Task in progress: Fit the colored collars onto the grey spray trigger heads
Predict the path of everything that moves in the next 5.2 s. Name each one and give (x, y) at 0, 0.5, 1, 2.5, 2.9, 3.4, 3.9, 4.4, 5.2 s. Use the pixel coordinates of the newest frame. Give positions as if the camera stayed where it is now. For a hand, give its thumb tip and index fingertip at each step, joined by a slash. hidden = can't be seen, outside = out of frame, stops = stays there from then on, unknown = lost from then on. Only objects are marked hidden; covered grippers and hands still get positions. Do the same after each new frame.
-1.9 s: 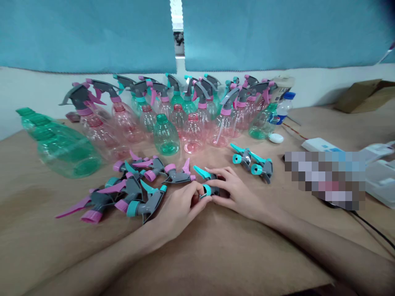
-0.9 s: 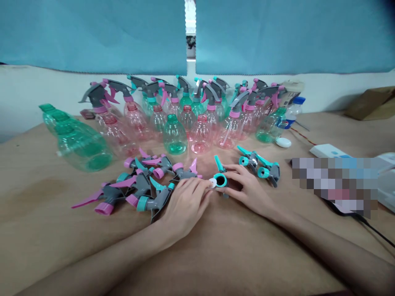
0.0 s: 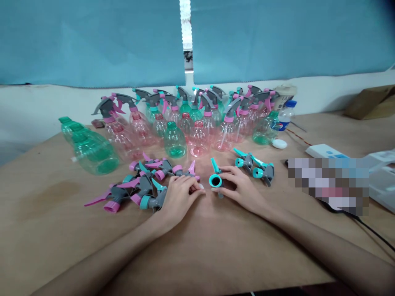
grey spray head with teal collar: (216, 178) (216, 179) (221, 178) (223, 188) (224, 181) (219, 184) (215, 193) (214, 195) (215, 198)
small white gasket disc: (201, 188) (205, 191) (210, 188) (211, 191) (207, 173) (194, 174) (212, 197) (212, 199) (214, 202)
left hand: (204, 190)/(198, 194) (209, 193)/(199, 191) (216, 192)/(207, 190) (210, 194)/(211, 196) (205, 175)/(203, 177) (192, 174)/(194, 177) (208, 194)/(207, 201) (208, 205)/(210, 203) (216, 215)/(218, 209)
right hand: (216, 190)/(213, 181) (215, 190)/(212, 181) (217, 188)/(217, 184) (222, 198)/(216, 195) (217, 190)/(216, 183) (214, 196)/(213, 187) (211, 205)/(207, 194) (211, 208)/(205, 196) (212, 210)/(205, 197)

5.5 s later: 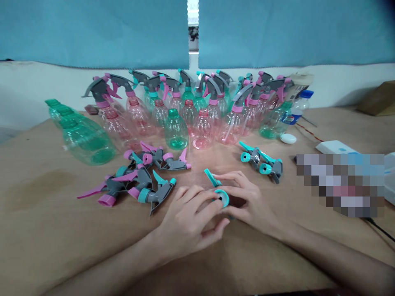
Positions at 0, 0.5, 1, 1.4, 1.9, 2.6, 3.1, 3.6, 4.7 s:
grey spray head with teal collar: (222, 193) (221, 196) (221, 200) (221, 196) (219, 196) (219, 193) (221, 191) (228, 169) (265, 156)
small white gasket disc: (221, 197) (222, 201) (222, 200) (222, 200) (220, 201) (219, 198) (219, 196) (231, 171) (267, 156)
left hand: (223, 217)/(224, 208) (218, 213)/(220, 211) (224, 227)/(226, 219) (221, 225)/(227, 211) (215, 211)/(220, 200) (217, 209)/(218, 196) (219, 212)/(223, 197) (208, 192)/(208, 180) (220, 189)/(224, 184)
right hand: (217, 207)/(211, 194) (217, 210)/(211, 196) (216, 217)/(210, 200) (215, 212)/(213, 197) (217, 210)/(211, 197) (216, 205)/(211, 192) (214, 206)/(211, 189) (226, 182)/(224, 176) (264, 163)/(257, 149)

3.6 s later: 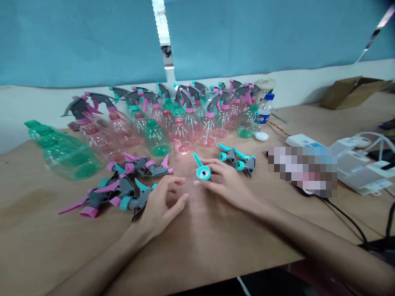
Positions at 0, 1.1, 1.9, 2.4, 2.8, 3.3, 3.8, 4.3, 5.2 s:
grey spray head with teal collar: (204, 171) (241, 155) (245, 157) stops
small white gasket disc: (204, 173) (241, 155) hidden hidden hidden hidden hidden hidden hidden
grey spray head with teal collar: (141, 201) (141, 201) (135, 208) (141, 208) (147, 208) (176, 199) (199, 189) (200, 186) (198, 190)
small white gasket disc: hidden hidden hidden hidden hidden (175, 202) (197, 193) (198, 191) (196, 195)
grey spray head with pink collar: (124, 188) (124, 188) (124, 188) (124, 188) (136, 200) (129, 200) stops
left hand: (185, 194)/(184, 183) (197, 190)/(202, 185) (92, 222)/(97, 216) (81, 238)/(90, 230) (127, 231)/(135, 220) (145, 224)/(153, 216) (193, 206)/(197, 194) (196, 202)/(200, 191) (192, 197)/(195, 195)
right hand: (199, 183)/(198, 178) (238, 162)/(234, 149) (124, 215)/(136, 198) (128, 229)/(140, 208) (135, 224)/(142, 209) (173, 214)/(174, 200) (198, 200)/(194, 188) (197, 198)/(194, 186) (195, 203)/(193, 189)

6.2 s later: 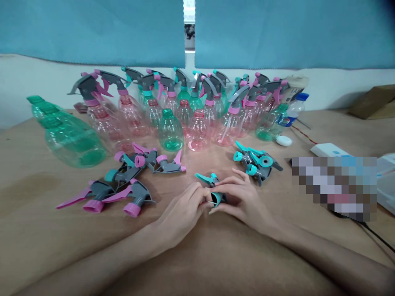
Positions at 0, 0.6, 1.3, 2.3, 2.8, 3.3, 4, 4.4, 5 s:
small white gasket disc: (209, 198) (206, 195) (203, 192) (215, 199) (217, 199) stops
left hand: (208, 201)/(208, 208) (212, 201)/(209, 205) (201, 188)/(203, 195) (212, 207)/(217, 204) (213, 215)/(220, 209) (217, 218)/(221, 206) (218, 219)/(224, 208) (217, 211)/(217, 197) (217, 214)/(219, 195)
right hand: (212, 209)/(211, 193) (215, 201)/(213, 190) (214, 202)/(213, 185) (213, 210)/(211, 193) (217, 209)/(214, 193) (216, 208)/(215, 192) (218, 207)/(215, 193) stops

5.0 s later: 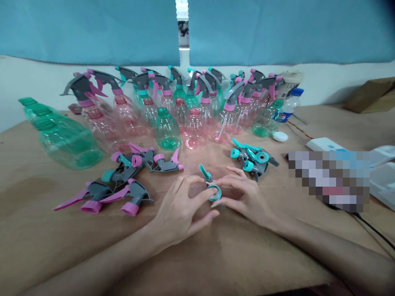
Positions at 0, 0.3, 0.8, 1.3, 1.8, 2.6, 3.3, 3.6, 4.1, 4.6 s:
grey spray head with teal collar: (214, 188) (212, 190) (215, 188) (213, 187) (214, 189) (216, 192) (210, 194) (208, 200) stops
small white gasket disc: (214, 193) (212, 195) (216, 193) (214, 192) (213, 192) (216, 198) (214, 198) (211, 204) (209, 206) (212, 201)
left hand: (213, 210)/(216, 192) (214, 212)/(213, 200) (216, 218)/(221, 198) (216, 213)/(211, 190) (217, 218)/(217, 201) (215, 218)/(217, 206) (206, 197)/(203, 184) (213, 210)/(210, 193) (214, 210)/(211, 197) (214, 204)/(213, 193)
right hand: (214, 201)/(213, 189) (212, 203)/(211, 189) (217, 200)/(214, 189) (216, 197)/(214, 188) (215, 200)/(213, 187) (219, 203)/(215, 191) (215, 206)/(214, 192) (214, 209)/(209, 197) (214, 210)/(207, 199) (215, 207)/(209, 195)

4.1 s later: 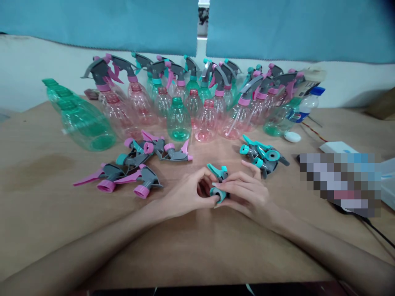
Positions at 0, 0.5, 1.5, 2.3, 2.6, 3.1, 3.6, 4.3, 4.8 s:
grey spray head with teal collar: (219, 189) (220, 186) (219, 188) (220, 184) (220, 187) (225, 180) (263, 157) (256, 157) (256, 157)
small white gasket disc: (216, 195) (220, 191) (215, 193) (219, 188) (220, 187) (222, 183) hidden hidden hidden
grey spray head with pink collar: (148, 178) (148, 178) (148, 178) (148, 178) (148, 178) (148, 178) (148, 178) (148, 178) (155, 191)
left hand: (221, 200)/(218, 187) (222, 194)/(221, 183) (218, 194)/(219, 186) (220, 195)/(221, 181) (219, 197)/(217, 187) (218, 190)/(222, 180) (209, 187)/(210, 184) (102, 206)/(108, 200) (105, 196)/(106, 178)
right hand: (221, 199)/(215, 188) (222, 196)/(217, 184) (219, 200)/(214, 190) (220, 195)/(219, 184) (221, 200)/(217, 191) (223, 190)/(222, 179) (253, 156)/(254, 150) (168, 203)/(162, 189) (138, 219)/(137, 201)

